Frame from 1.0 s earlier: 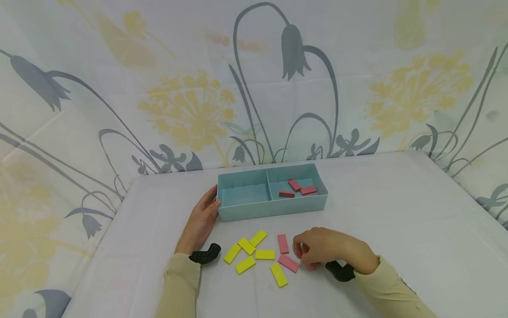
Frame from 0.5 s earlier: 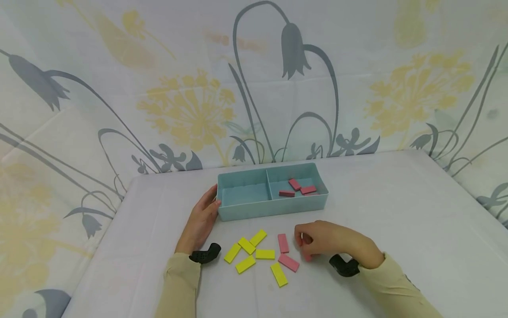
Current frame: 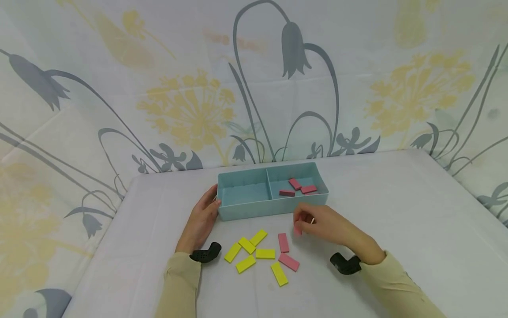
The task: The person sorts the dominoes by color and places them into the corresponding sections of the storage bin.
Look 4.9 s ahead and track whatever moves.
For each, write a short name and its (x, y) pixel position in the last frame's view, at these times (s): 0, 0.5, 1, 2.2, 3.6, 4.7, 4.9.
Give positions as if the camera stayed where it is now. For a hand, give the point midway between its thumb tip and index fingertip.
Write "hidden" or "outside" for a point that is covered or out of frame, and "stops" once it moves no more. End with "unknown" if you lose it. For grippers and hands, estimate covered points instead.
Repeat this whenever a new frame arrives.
pink domino: (298, 227) (295, 206) (290, 189) stops
right hand: (298, 224) (299, 203) (297, 190) (294, 193) (287, 202) (279, 238) (278, 240)

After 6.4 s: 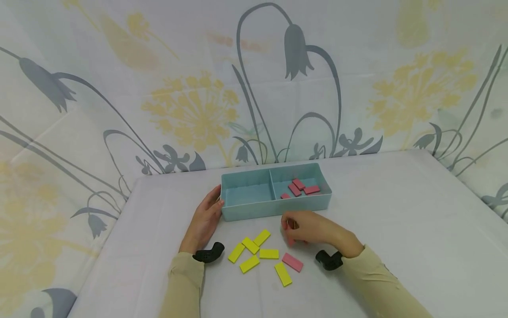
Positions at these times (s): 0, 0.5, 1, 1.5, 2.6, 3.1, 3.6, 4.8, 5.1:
pink domino: (289, 233) (293, 212) (293, 193) (292, 186) (284, 186) stops
right hand: (288, 230) (292, 207) (298, 192) (296, 193) (297, 196) (296, 197) (286, 225) (274, 257) (274, 256)

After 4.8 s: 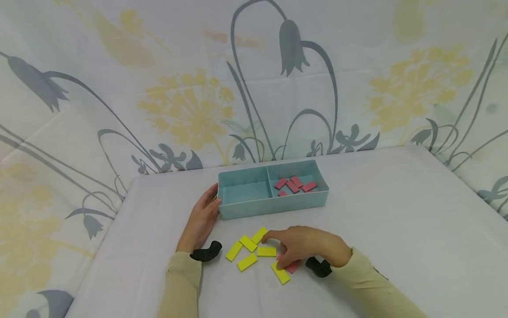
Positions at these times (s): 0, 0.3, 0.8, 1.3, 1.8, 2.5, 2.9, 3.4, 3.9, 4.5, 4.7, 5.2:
pink domino: (291, 265) (290, 265) (290, 263) (291, 254) (291, 255) (289, 227) (288, 205) (289, 186) (296, 184) (304, 180) stops
right hand: (272, 254) (272, 253) (279, 252) (287, 246) (285, 249) (285, 219) (290, 199) (298, 185) (302, 185) stops

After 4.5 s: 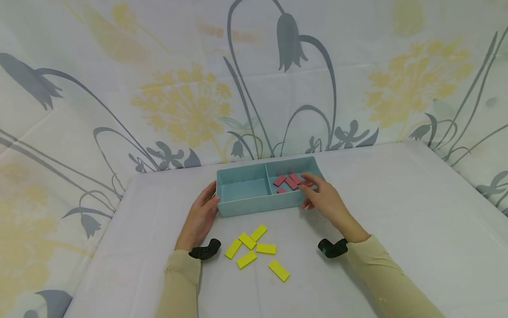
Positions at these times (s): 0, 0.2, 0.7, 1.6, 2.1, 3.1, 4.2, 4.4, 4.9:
yellow domino: (233, 249) (233, 249) (233, 249) (233, 249) (233, 249) (233, 249) (232, 254) (230, 247) (223, 236)
left hand: (220, 189) (220, 189) (220, 189) (219, 190) (214, 192) (238, 234) (238, 243) (234, 237) (222, 228)
right hand: (302, 180) (302, 181) (302, 182) (324, 169) (320, 175) stops

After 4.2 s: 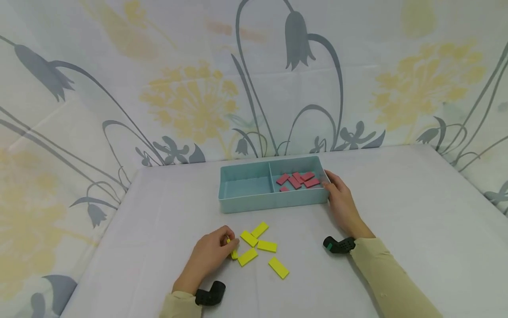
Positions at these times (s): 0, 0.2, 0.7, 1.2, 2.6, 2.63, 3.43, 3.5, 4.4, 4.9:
yellow domino: (233, 250) (231, 243) (224, 231) (217, 211) (221, 186) (222, 185) (232, 190) stops
left hand: (239, 239) (235, 233) (224, 223) (211, 212) (218, 195) (219, 195) (224, 193) (223, 193) (241, 216) (252, 226)

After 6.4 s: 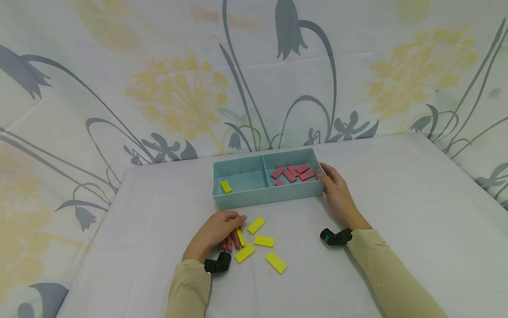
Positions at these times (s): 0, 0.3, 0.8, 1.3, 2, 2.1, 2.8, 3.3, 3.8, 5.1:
yellow domino: (240, 237) (243, 235) (242, 231) (239, 219) (229, 190) (228, 188) (226, 182) hidden hidden hidden
left hand: (246, 225) (248, 225) (245, 219) (237, 212) (221, 194) (221, 193) (224, 188) (224, 188) (224, 190) (252, 207)

